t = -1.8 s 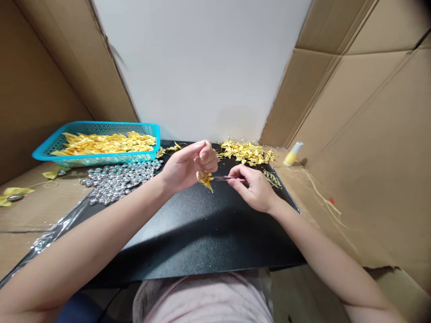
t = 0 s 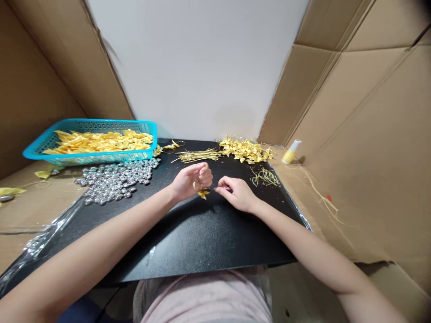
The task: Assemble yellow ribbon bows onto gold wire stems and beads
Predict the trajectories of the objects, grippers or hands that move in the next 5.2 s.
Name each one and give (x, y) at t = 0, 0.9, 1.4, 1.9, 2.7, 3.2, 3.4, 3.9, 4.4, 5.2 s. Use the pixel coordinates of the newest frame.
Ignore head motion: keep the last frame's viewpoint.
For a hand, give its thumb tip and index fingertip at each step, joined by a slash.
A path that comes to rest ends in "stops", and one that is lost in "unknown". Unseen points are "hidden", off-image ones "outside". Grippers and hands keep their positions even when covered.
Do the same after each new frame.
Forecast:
yellow ribbon bow with gold loop: (203, 193) (203, 198) (203, 199) (202, 206) (201, 207) (202, 179) (204, 180) (209, 184) (213, 176) (215, 178)
pink thread snips: (221, 188) (220, 193) (220, 194) (228, 180) (235, 184) stops
needle with yellow thread: hidden hidden hidden (192, 164) (180, 181) stops
left hand: (208, 163)/(199, 175) (209, 171)/(202, 180) (209, 171)/(202, 181) (192, 158)/(188, 166) (192, 207)/(190, 205) (205, 188)/(200, 196) (201, 188)/(198, 197) (208, 189)/(206, 188) (209, 183)/(208, 184) (212, 183)/(207, 184)
right hand: (216, 190)/(220, 193) (215, 194)/(219, 196) (215, 195)/(219, 197) (227, 182)/(229, 182) (203, 212)/(202, 210) (203, 190)/(211, 180) (203, 189)/(211, 179) (213, 188)/(216, 185) (215, 181)/(214, 181) (233, 174)/(237, 179)

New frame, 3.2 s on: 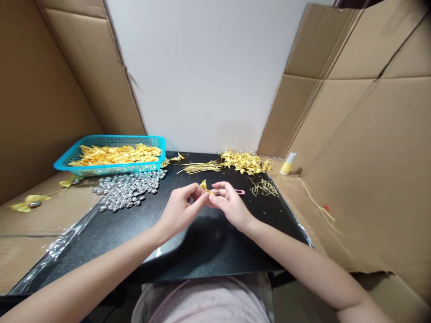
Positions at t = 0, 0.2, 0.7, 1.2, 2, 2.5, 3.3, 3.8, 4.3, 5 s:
yellow ribbon bow with gold loop: (206, 188) (208, 189) (212, 193) (216, 185) (218, 187) (215, 199) (216, 191) (216, 192) stops
left hand: (209, 196)/(204, 203) (206, 195)/(203, 204) (211, 196)/(209, 195) (213, 191)/(211, 192) (215, 191)/(211, 192) (221, 195)/(220, 193) (217, 191)/(215, 189) (214, 191)/(212, 191) (212, 197)/(213, 196) (219, 197)/(210, 202)
right hand: (207, 197)/(214, 189) (208, 196)/(215, 188) (216, 195)/(219, 193) (218, 190)/(217, 190) (233, 183)/(237, 187) (221, 192)/(225, 197) (220, 193)/(221, 190) (223, 189)/(223, 191) (222, 195)/(224, 196) (222, 192)/(221, 202)

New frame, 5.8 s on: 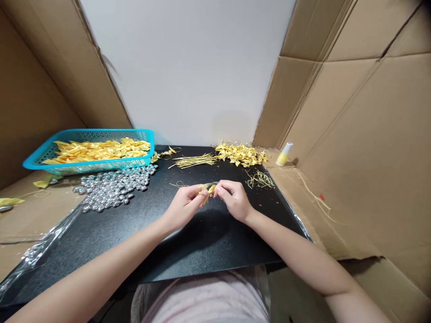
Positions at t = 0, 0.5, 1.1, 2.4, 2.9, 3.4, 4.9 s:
yellow ribbon bow with gold loop: (209, 193) (210, 195) (207, 198) (210, 200) (209, 205) (209, 204) (211, 184)
left hand: (208, 192)/(202, 206) (208, 192)/(200, 207) (205, 197)/(198, 207) (201, 197)/(199, 209) (206, 204)/(201, 212) (206, 202)/(202, 213) (206, 191)/(203, 203)
right hand: (216, 189)/(216, 201) (214, 187)/(217, 198) (214, 194)/(212, 196) (217, 200)/(218, 209) (215, 204)/(219, 212) (215, 197)/(221, 209) (225, 199)/(228, 192)

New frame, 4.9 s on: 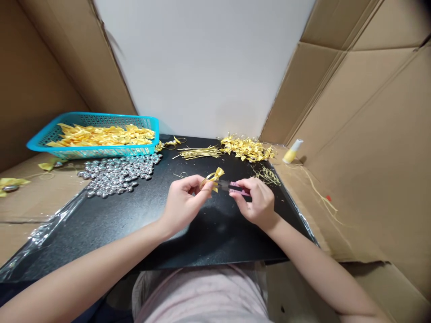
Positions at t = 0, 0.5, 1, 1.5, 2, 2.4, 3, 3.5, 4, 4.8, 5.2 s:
yellow ribbon bow with gold loop: (217, 178) (217, 178) (217, 178) (218, 178) (217, 179) (218, 180) (220, 184) (220, 195) (220, 191) hidden hidden
pink thread snips: (233, 187) (233, 187) (233, 186) (234, 188) (233, 187) (243, 174) (236, 182) (252, 188) stops
left hand: (211, 184)/(208, 196) (213, 185)/(210, 197) (213, 185)/(209, 197) (214, 185)/(208, 196) (214, 185)/(210, 196) (212, 185)/(211, 195) (213, 185)/(211, 199) (216, 194)/(213, 203) (215, 192)/(210, 202) (201, 182)/(202, 182) (185, 182)/(186, 177)
right hand: (231, 193)/(234, 187) (231, 192)/(235, 187) (230, 192)/(234, 187) (232, 192)/(235, 188) (231, 192)/(234, 188) (241, 178)/(244, 177) (237, 183)/(238, 182) (228, 188)/(230, 200) (224, 186)/(230, 198) unknown

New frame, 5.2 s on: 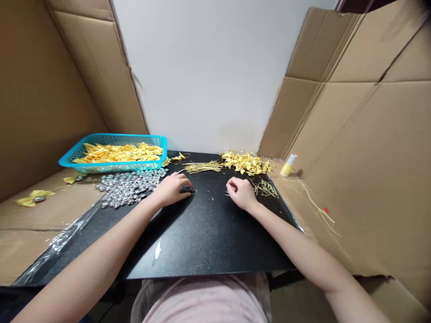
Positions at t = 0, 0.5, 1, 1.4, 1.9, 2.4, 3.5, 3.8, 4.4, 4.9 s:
needle with yellow thread: (191, 190) (193, 192) (194, 192) (207, 198) (215, 193) (216, 186) (216, 192) (210, 192) (206, 199) (214, 191)
left hand: (189, 194)/(190, 189) (192, 192)/(189, 196) (199, 184)/(196, 190) (210, 194)/(204, 202) (201, 180)/(201, 183) (223, 209)/(226, 207) (198, 208)/(197, 212) (188, 206)/(189, 210) (187, 202)/(189, 199) (212, 186)/(213, 192)
right hand: (229, 185)/(229, 190) (222, 195)/(222, 199) (214, 198)/(213, 192) (207, 200)/(206, 193) (212, 196)/(213, 192) (222, 183)/(222, 183) (232, 179)/(234, 172) (228, 182)/(231, 176) (221, 191)/(223, 186) (218, 192)/(220, 191)

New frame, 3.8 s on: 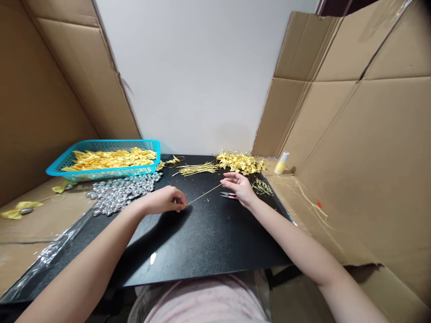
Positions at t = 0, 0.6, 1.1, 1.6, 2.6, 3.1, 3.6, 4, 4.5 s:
needle with yellow thread: (204, 194) (201, 201) (208, 192) (206, 207) (206, 208) (204, 205) (207, 197) (208, 196) (209, 203)
left hand: (183, 209)/(184, 213) (182, 205)/(184, 202) (206, 187)/(208, 194) (210, 196)/(212, 195) (207, 197)/(208, 202) (202, 198)/(201, 205) (204, 198)/(201, 205) (205, 202)/(200, 209) (208, 204)/(202, 212)
right hand: (222, 183)/(225, 176) (215, 192)/(217, 187) (212, 193)/(215, 192) (213, 198)/(212, 203) (211, 199)/(210, 195) (209, 198)/(212, 201) (210, 194)/(214, 198) (209, 195)/(213, 199) (209, 197)/(212, 200)

